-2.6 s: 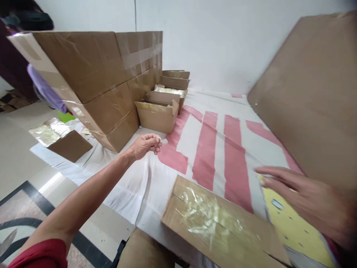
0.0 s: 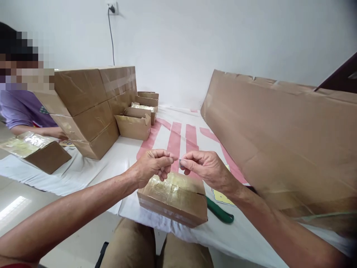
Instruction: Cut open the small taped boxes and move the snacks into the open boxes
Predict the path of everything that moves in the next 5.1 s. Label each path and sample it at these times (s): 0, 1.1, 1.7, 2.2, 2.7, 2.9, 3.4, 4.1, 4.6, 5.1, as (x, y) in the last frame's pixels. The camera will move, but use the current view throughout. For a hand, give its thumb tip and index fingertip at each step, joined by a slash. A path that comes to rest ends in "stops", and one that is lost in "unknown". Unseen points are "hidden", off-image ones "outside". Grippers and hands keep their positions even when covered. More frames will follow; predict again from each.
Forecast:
small taped cardboard box: (174, 196) (174, 196) (174, 196) (174, 196) (174, 196) (174, 196) (168, 191) (161, 183) (159, 184) (153, 186)
green utility knife: (220, 211) (220, 211) (220, 211) (220, 211) (220, 211) (220, 211) (220, 211) (203, 198) (161, 176) (148, 172)
small white sticker: (180, 161) (207, 182) hidden hidden (226, 195) stops
left hand: (181, 161)/(175, 163) (202, 182)/(205, 184) (165, 175)/(163, 175) unknown
right hand: (179, 160)/(180, 167) (209, 182)/(213, 192) (231, 195)/(231, 198) (219, 202)/(221, 195) (237, 195)/(229, 194) (232, 197)/(223, 194) (188, 220)/(188, 193) (209, 204)/(206, 198) (168, 179)/(162, 176) (154, 174)/(157, 174)

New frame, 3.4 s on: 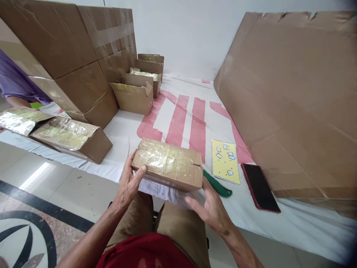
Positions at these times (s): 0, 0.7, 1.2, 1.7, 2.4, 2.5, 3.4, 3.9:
small taped cardboard box: (168, 165) (159, 157) (154, 158) (148, 159) (159, 159) (159, 159) (155, 166) (161, 162)
green utility knife: (218, 185) (205, 174) (158, 150) (146, 146) (191, 158) (194, 162) (215, 191) (215, 191)
left hand: (144, 162)/(136, 148) (128, 148)/(131, 138) (130, 148)/(132, 133) (130, 149)/(134, 135) (130, 151)/(135, 140) (130, 150)/(135, 140) (113, 162)/(123, 165) (132, 164)/(137, 161)
right hand: (187, 192)/(189, 168) (211, 179)/(209, 174) (167, 154)/(161, 150) (154, 148)/(157, 148) (196, 159)/(206, 167) unknown

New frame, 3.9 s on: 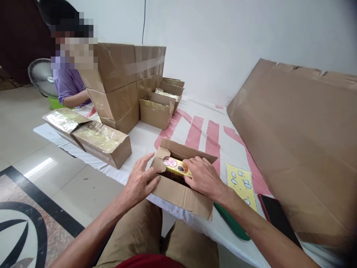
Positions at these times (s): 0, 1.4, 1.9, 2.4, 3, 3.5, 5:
small taped cardboard box: (181, 179) (185, 173) (185, 173) (185, 173) (185, 176) (154, 127) (155, 117)
yellow snack box: (176, 166) (307, 52) (164, 120) (153, 119) (154, 119) hidden hidden
left hand: (156, 176)/(160, 173) (227, 69)/(213, 67) (156, 127)/(149, 123) (157, 126)/(153, 123) (156, 185)/(152, 176) (146, 137)/(135, 132) (160, 129)/(154, 126)
right hand: (188, 173)/(184, 168) (333, 86)/(321, 67) unknown

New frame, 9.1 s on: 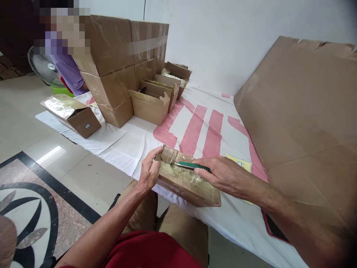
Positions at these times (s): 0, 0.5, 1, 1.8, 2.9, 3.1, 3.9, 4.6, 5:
green utility knife: (194, 167) (212, 186) (225, 200) hidden (226, 204) (228, 199) (194, 165) (210, 164) (193, 163)
left hand: (157, 163)/(163, 149) (157, 163)/(162, 150) (162, 166)/(169, 160) (163, 166)/(168, 161) (162, 167)/(167, 160) (160, 166)/(164, 156) (155, 164)/(157, 162) (163, 161)/(163, 164) (162, 162)/(161, 165)

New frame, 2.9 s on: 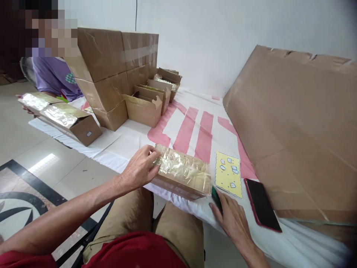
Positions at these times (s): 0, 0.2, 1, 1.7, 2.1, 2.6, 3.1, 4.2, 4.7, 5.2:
small taped cardboard box: (181, 173) (181, 174) (178, 175) (182, 174) (184, 176) (184, 174) (180, 173) (182, 173) (176, 178) (181, 177)
green utility knife: (216, 197) (217, 192) (183, 160) (196, 157) (182, 158) (201, 167) (218, 157) hidden (222, 209) (222, 209)
green and white carton: hidden hidden hidden hidden hidden hidden (179, 174) (179, 174) (179, 174) (173, 169)
left hand: (155, 164)/(160, 157) (153, 163)/(157, 155) (149, 162)/(151, 160) (156, 159)/(156, 161) (155, 159)/(154, 163) (154, 158)/(154, 162) (148, 169)/(152, 168) (165, 182)/(170, 184) (156, 173)/(154, 164) (158, 171)/(156, 158)
right hand: (214, 200)/(214, 191) (221, 199)/(217, 191) (187, 166)/(185, 167) (190, 165)/(189, 166) (182, 161)/(184, 167) (201, 168)/(211, 172) (222, 161)/(225, 175) (183, 171)/(184, 158) (189, 161)/(183, 155) (180, 174)/(176, 168)

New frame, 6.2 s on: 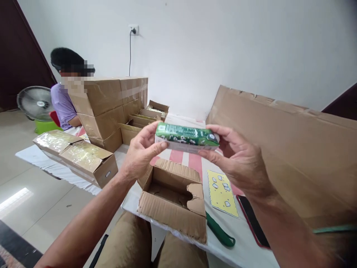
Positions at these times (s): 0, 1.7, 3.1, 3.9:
small taped cardboard box: (173, 198) (173, 198) (163, 180) (167, 175)
green and white carton: (187, 138) (132, 145) stops
right hand: (197, 149)/(202, 128) (137, 151)/(139, 147) (185, 199)/(188, 168) (179, 185)/(176, 163)

